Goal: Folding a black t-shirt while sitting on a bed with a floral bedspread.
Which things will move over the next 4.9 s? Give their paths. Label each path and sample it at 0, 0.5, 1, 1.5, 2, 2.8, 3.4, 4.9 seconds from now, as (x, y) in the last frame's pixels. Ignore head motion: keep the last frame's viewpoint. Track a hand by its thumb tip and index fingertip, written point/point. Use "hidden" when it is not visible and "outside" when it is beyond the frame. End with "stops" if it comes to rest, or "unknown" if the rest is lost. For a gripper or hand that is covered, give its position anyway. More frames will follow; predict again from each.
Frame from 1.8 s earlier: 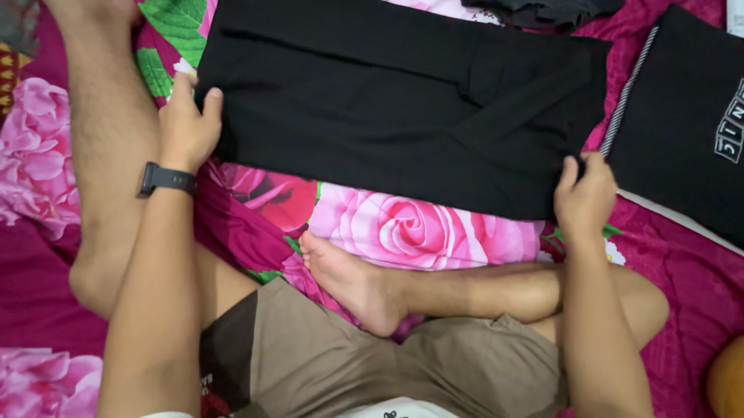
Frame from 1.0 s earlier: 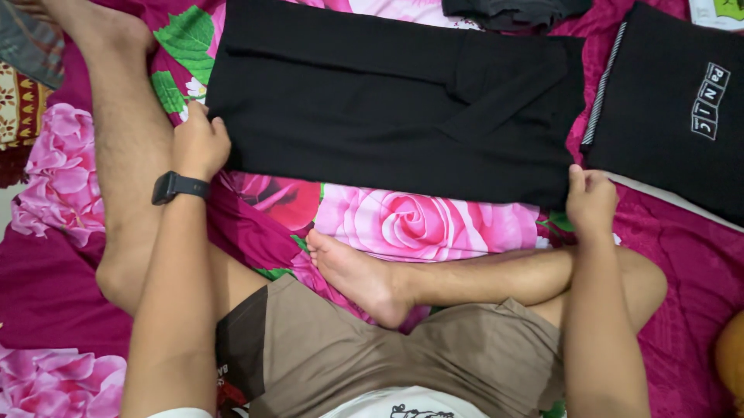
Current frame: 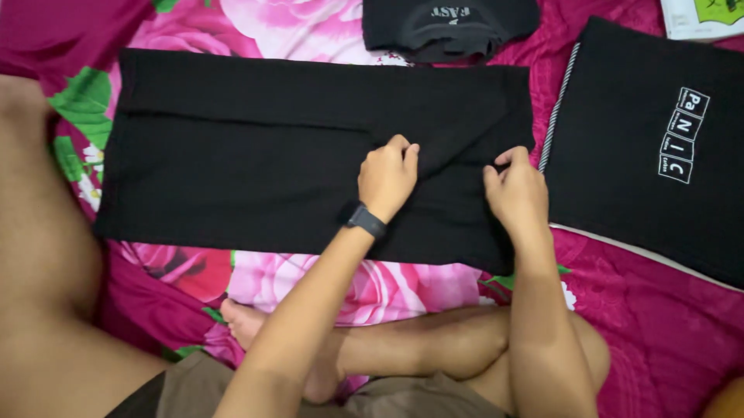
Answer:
plain black t-shirt: (320, 157) (321, 152) (320, 152) (311, 150) (312, 154) (307, 159) (311, 162) (300, 158)
left hand: (417, 143)/(407, 156) (433, 128)/(416, 142) (417, 109)/(412, 78) (394, 95)/(387, 72) (392, 107)/(377, 86) (389, 114)/(379, 97) (387, 116)/(378, 100) (390, 114)/(387, 107)
right hand: (486, 169)/(503, 161) (483, 171)/(505, 152) (486, 177)/(501, 158) (485, 179)/(502, 159) (473, 164)/(483, 142) (419, 202)/(411, 191) (422, 200)/(418, 186) (497, 155)/(508, 147)

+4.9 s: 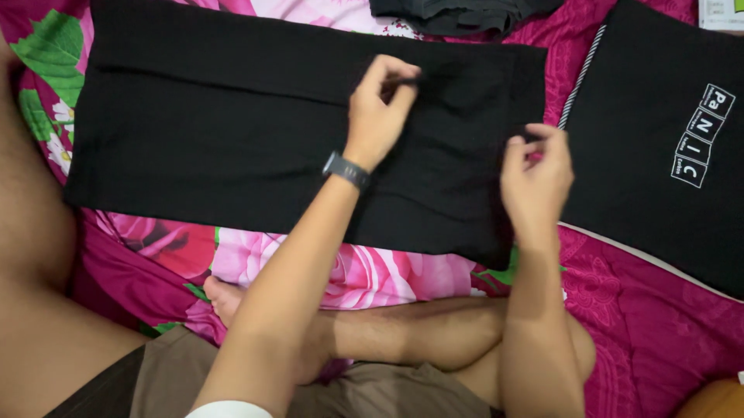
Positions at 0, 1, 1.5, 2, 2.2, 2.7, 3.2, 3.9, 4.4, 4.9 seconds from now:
plain black t-shirt: (302, 128) (312, 132) (297, 135) (324, 145) (321, 144) (316, 138) (317, 142) (300, 140) (291, 139) (292, 135)
left hand: (405, 85)/(401, 76) (396, 175)/(369, 143) (355, 148)/(353, 150) (165, 154)/(152, 129) (147, 151)/(129, 134) (122, 126)/(110, 122) (110, 126)/(84, 117) (112, 165)/(82, 136) (109, 158)/(79, 131) (106, 158)/(80, 131)
right hand: (517, 139)/(530, 131) (490, 165)/(525, 133) (478, 162)/(504, 137) (481, 174)/(506, 159) (488, 177)/(508, 165) (494, 185)/(507, 175) (497, 182)/(531, 163) (505, 230)/(529, 217) (524, 240)/(524, 234) (507, 246)/(510, 230)

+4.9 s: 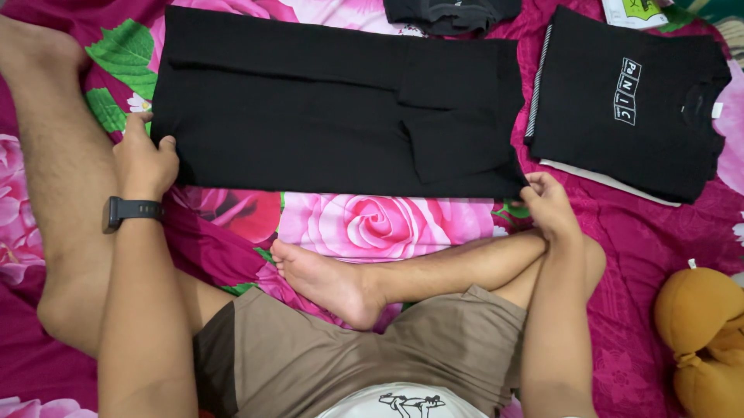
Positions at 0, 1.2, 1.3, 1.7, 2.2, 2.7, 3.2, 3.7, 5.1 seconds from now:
plain black t-shirt: (339, 107) (356, 115) (358, 115) (360, 114) (361, 114) (362, 112) (360, 109) (361, 112) (361, 104)
left hand: (169, 139)/(146, 114) (179, 116)/(162, 120) (181, 118)/(174, 121) (189, 115)/(185, 105) (182, 129)/(163, 106) (175, 117)/(154, 108) (165, 120)/(152, 115) (171, 145)/(177, 105) (166, 155)/(156, 147)
right hand: (519, 192)/(519, 179) (518, 179)/(529, 171) (520, 181)/(530, 174) (521, 186)/(531, 178) (523, 184)/(528, 182) (522, 183)/(526, 182) (522, 181)/(527, 178) (522, 181)/(526, 177) (533, 175)/(533, 171)

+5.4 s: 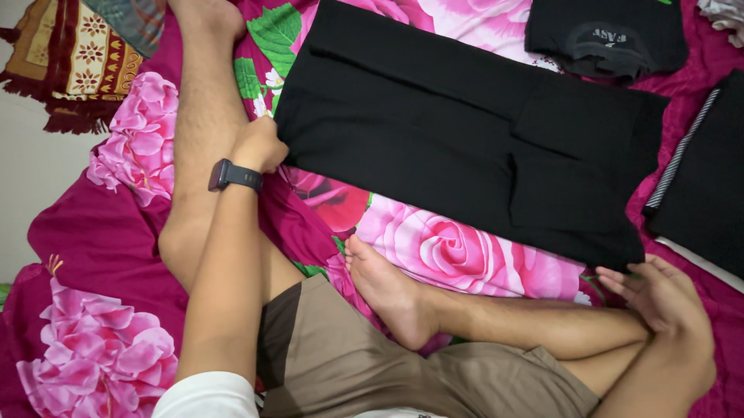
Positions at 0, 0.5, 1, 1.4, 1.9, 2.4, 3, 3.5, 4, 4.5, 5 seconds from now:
plain black t-shirt: (467, 134) (464, 133) (462, 133) (457, 136) (452, 135) (467, 124) (487, 136) (479, 128) (477, 127) (473, 128) (478, 125)
left hand: (274, 146)/(271, 135) (269, 148)/(271, 129) (275, 129)/(267, 128) (272, 138)/(271, 134) (266, 140)/(263, 129) (393, 156)/(392, 120) (345, 126)/(318, 95) (364, 136)/(357, 102) (416, 142)/(412, 106) (379, 120)/(366, 87) (478, 147)/(470, 123)
right hand: (631, 263)/(634, 261) (626, 268)/(625, 256) (616, 275)/(610, 260) (611, 270)/(607, 257) (597, 257)/(600, 263) (396, 158)/(404, 128) (462, 181)/(490, 152) (469, 179)/(496, 151) (454, 189)/(473, 157) (496, 229)/(517, 194) (616, 214)/(598, 218)

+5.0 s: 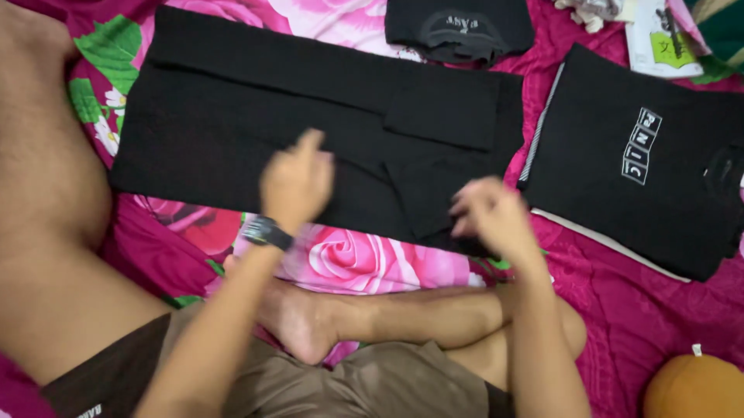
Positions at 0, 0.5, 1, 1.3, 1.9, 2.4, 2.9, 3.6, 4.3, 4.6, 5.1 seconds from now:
plain black t-shirt: (320, 134) (334, 125) (326, 127) (336, 138) (347, 139) (342, 139) (332, 139) (340, 140) (334, 136) (340, 140) (346, 144)
left hand: (323, 157)/(312, 133) (385, 153)/(376, 136) (395, 141)/(385, 127) (427, 177)/(429, 157) (442, 213)/(440, 167) (411, 230)/(413, 210) (408, 239)/(397, 231) (411, 238)/(396, 231) (391, 232)/(378, 226) (336, 219)/(317, 213) (220, 206)/(204, 194)
right hand: (461, 204)/(453, 210) (493, 163)/(500, 168) (485, 161)/(493, 149) (468, 175)/(475, 155) (456, 184)/(477, 153) (429, 215)/(435, 209) (453, 243)/(471, 246) (432, 242)/(450, 240) (400, 232)/(412, 232) (438, 242)/(456, 250) (498, 254)/(512, 266)

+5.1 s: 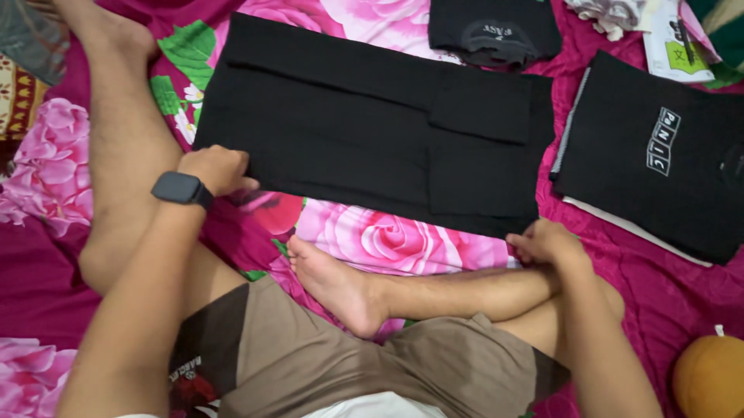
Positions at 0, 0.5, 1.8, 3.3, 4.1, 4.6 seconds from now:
plain black t-shirt: (372, 130) (368, 123) (382, 129) (372, 124) (363, 115) (432, 130)
left hand: (254, 183)/(239, 171) (244, 140)/(200, 104) (230, 118)/(213, 118) (234, 134)/(212, 122) (245, 114)/(240, 108) (485, 176)/(480, 166)
right hand: (509, 238)/(522, 250) (332, 192)/(344, 155) (364, 133)/(378, 107) (252, 41)/(284, 35) outside (510, 57)/(508, 47)

